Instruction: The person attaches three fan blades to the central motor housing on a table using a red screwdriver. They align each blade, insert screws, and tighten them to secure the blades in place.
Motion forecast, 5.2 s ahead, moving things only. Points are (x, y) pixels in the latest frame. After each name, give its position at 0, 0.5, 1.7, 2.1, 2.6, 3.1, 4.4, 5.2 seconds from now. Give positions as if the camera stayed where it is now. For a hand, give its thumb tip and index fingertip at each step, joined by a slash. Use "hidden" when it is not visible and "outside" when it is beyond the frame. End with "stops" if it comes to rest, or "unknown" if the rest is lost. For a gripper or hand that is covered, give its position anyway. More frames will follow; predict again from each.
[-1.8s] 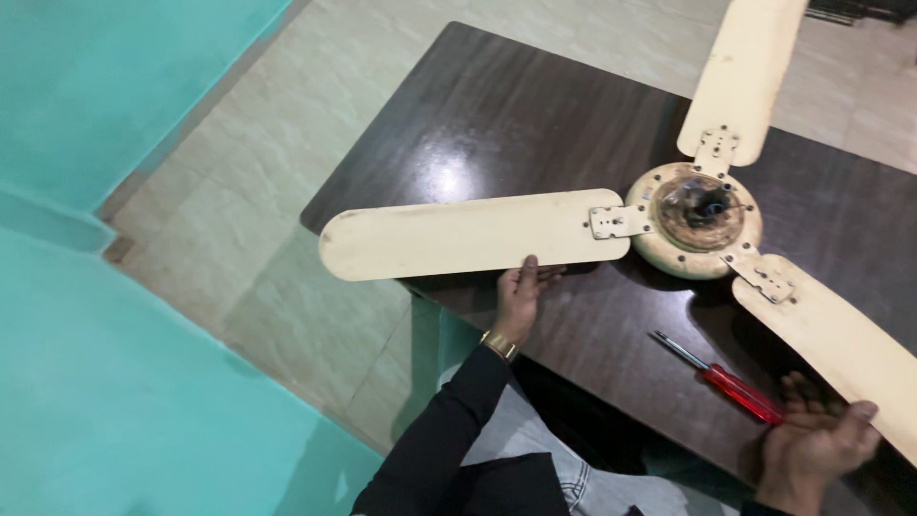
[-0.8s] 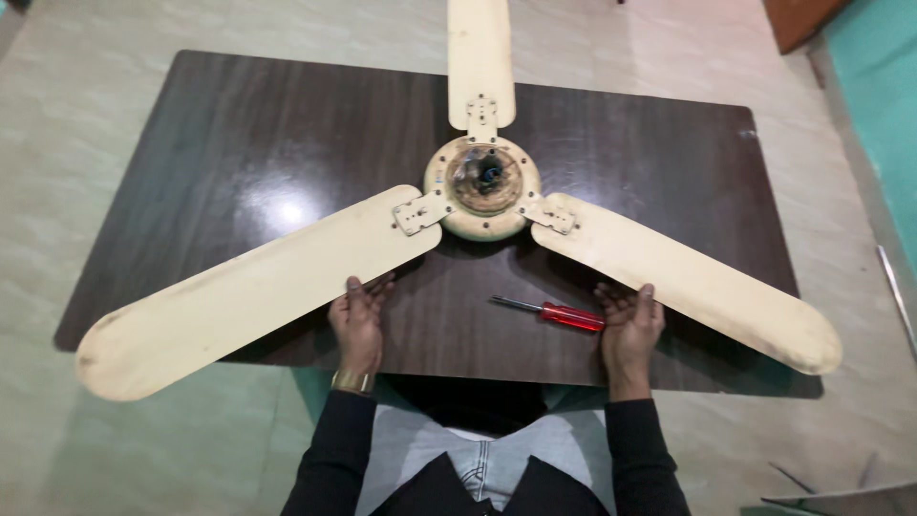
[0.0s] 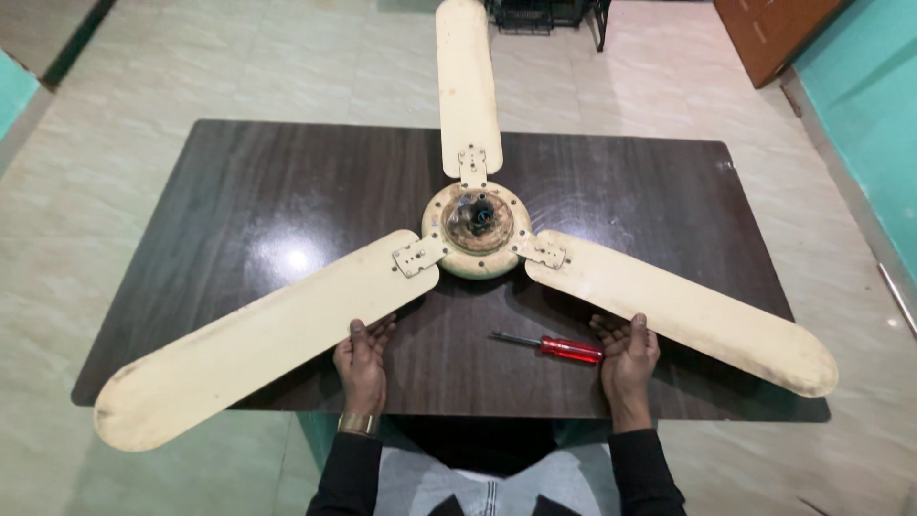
left hand: (354, 322)/(376, 311) (354, 319)/(380, 316) (347, 318)/(373, 310) (347, 316)/(374, 309) (347, 320)/(374, 312) (346, 319)/(372, 310) (346, 321)/(372, 310) (417, 337)/(421, 331)
right hand: (643, 317)/(622, 308) (644, 328)/(630, 331) (468, 190)/(492, 208) (472, 202)/(466, 190) (470, 197)/(484, 199) (479, 203)/(474, 198) (476, 167)/(500, 213) (560, 362)/(569, 337)

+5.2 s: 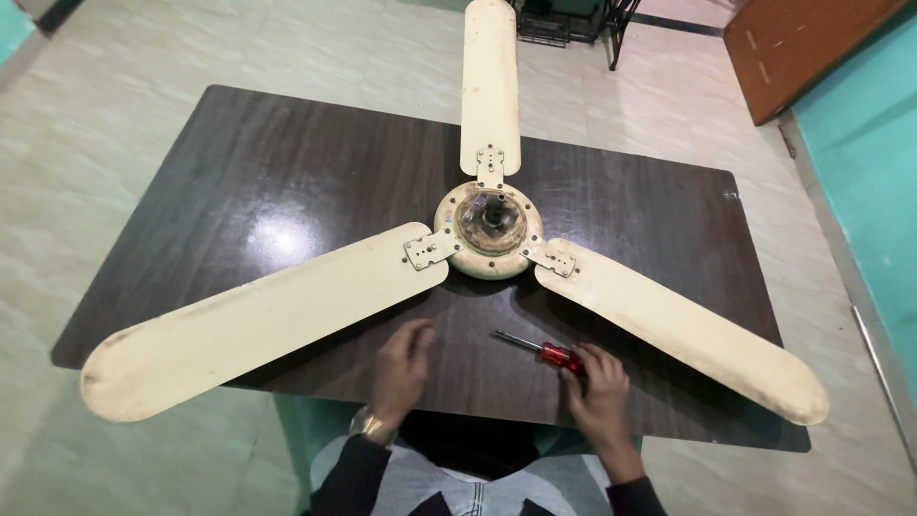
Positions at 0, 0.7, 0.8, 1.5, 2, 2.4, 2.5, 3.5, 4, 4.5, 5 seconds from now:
red-handled screwdriver: (550, 353) (550, 351) (550, 350) (512, 324) (527, 314) (555, 234) (549, 228) (511, 232) (498, 234) (499, 235) (483, 210)
left hand: (425, 334)/(428, 327) (468, 338)/(467, 330) (468, 337)/(467, 330) (460, 322)/(463, 284) stops
right hand: (563, 372)/(575, 348) (568, 369)/(579, 345) (568, 369)/(580, 346) (516, 348)/(516, 341) (534, 325)/(539, 319) (553, 227)/(580, 196) (544, 221)/(576, 188) (509, 224)/(525, 194) (502, 236)/(507, 205) (517, 237)/(512, 204) (487, 216)/(498, 175)

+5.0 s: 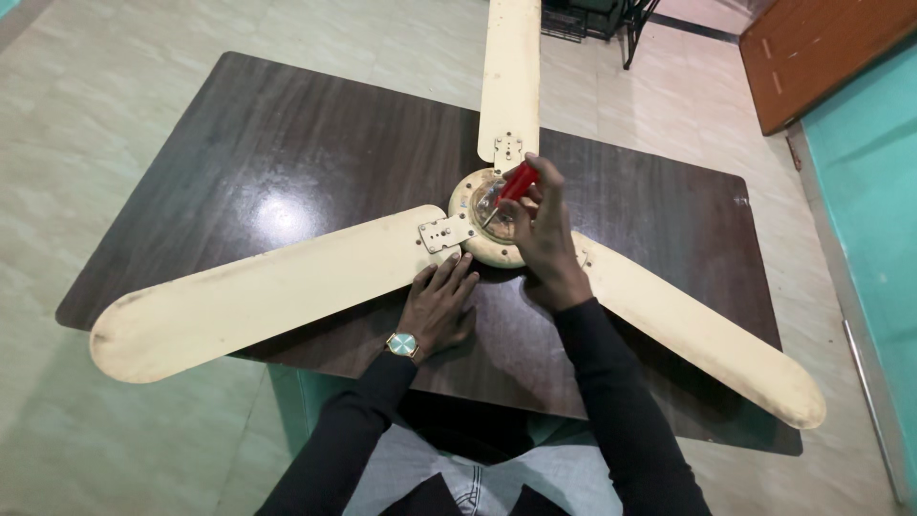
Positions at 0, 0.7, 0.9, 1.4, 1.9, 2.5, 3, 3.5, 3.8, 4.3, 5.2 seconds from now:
red-handled screwdriver: (507, 195) (539, 216) (531, 215) (519, 220) (523, 220) (516, 226) (496, 162) (485, 152) (486, 148) stops
left hand: (470, 313)/(472, 274) (480, 295)/(476, 265) (496, 275)/(484, 250) (482, 275)/(440, 201) (485, 272)/(442, 204) (485, 270)/(442, 209) stops
right hand: (508, 202)/(525, 161) (541, 219)/(569, 176) (534, 221)/(560, 180) (530, 216)/(532, 180) (529, 187)/(537, 197) (520, 169)/(522, 202) (505, 153)/(533, 120) (479, 140)/(495, 110) (479, 137)/(494, 108) (490, 132)/(481, 135) (480, 106)/(486, 133)

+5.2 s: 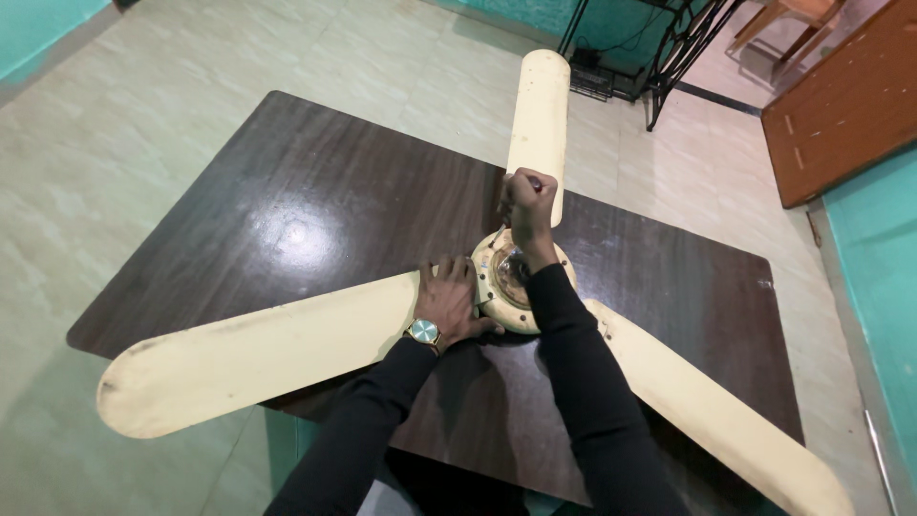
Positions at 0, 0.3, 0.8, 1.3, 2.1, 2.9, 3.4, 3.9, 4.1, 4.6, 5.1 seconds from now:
red-handled screwdriver: (510, 215) (587, 228) (607, 252) (599, 248) (594, 244) (616, 280) (549, 447) (547, 426) (545, 390) (529, 414) (539, 420)
left hand: (502, 335)/(467, 270) (501, 335)/(470, 271) (500, 337)/(469, 268) (500, 337)/(469, 266) (503, 338)/(470, 269) (500, 335)/(471, 265) (470, 330)/(483, 301) (468, 347)/(480, 308) (468, 349)/(477, 309) (467, 350)/(477, 311) (478, 342)/(480, 309)
right hand: (514, 177)/(518, 204) (610, 189)/(608, 217) (631, 211)/(633, 239) (611, 214)/(624, 233) (607, 202)/(609, 225) (608, 255)/(602, 273) (547, 459)/(575, 456) (545, 456)/(559, 421) (542, 420)/(560, 387) (532, 436)/(546, 406) (534, 445)/(560, 419)

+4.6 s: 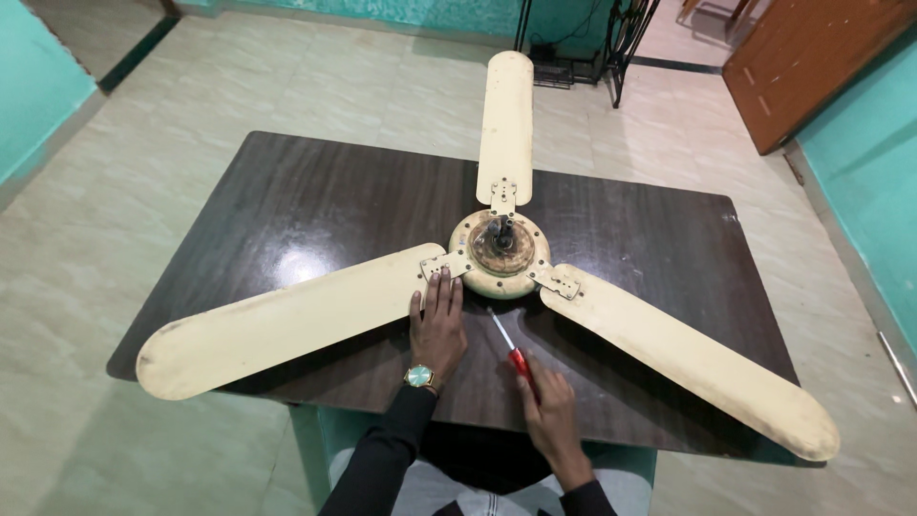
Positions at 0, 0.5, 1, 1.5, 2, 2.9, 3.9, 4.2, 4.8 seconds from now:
left hand: (455, 316)/(456, 278) (461, 305)/(458, 275) (514, 231)/(514, 223) (513, 234)/(514, 224) (527, 219)/(504, 225) (529, 230)/(498, 228) (520, 229)/(522, 218) (507, 225)/(501, 227) (493, 333)/(486, 322)
right hand: (523, 378)/(531, 350) (527, 387)/(546, 360) stops

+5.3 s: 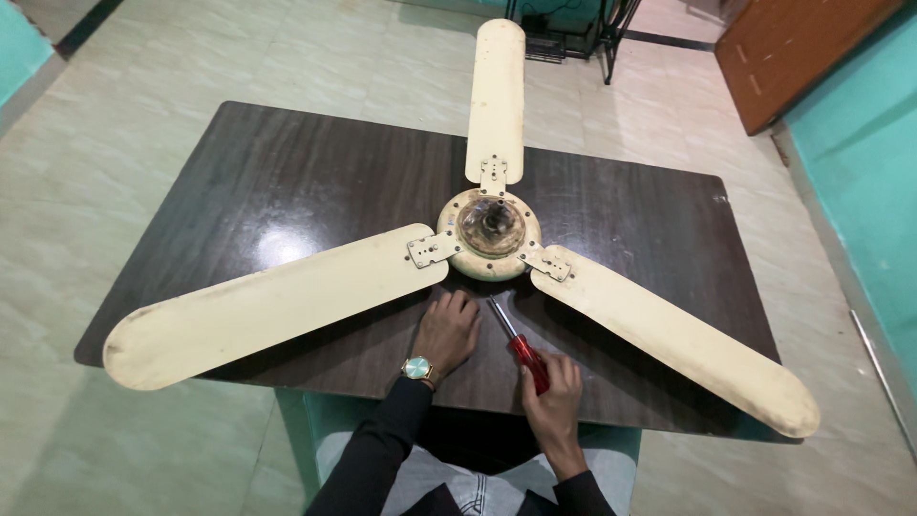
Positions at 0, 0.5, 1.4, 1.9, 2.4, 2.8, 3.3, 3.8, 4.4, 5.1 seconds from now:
red-handled screwdriver: (520, 347) (546, 326) (475, 208) (471, 210) (461, 213) (457, 218) (457, 218) (453, 214) (463, 221) (463, 218)
left hand: (478, 323)/(474, 310) (477, 320)/(474, 299) (475, 310)/(461, 315) (433, 273)/(433, 269) (418, 271)/(429, 263) stops
right hand: (527, 370)/(538, 353) (555, 328)/(578, 309) (476, 197)/(493, 172) (472, 201)/(484, 177) (451, 202)/(469, 178) (458, 203)/(460, 179) (453, 200)/(458, 181) (454, 200)/(451, 177) (482, 165)/(475, 183) (465, 162)/(476, 189)

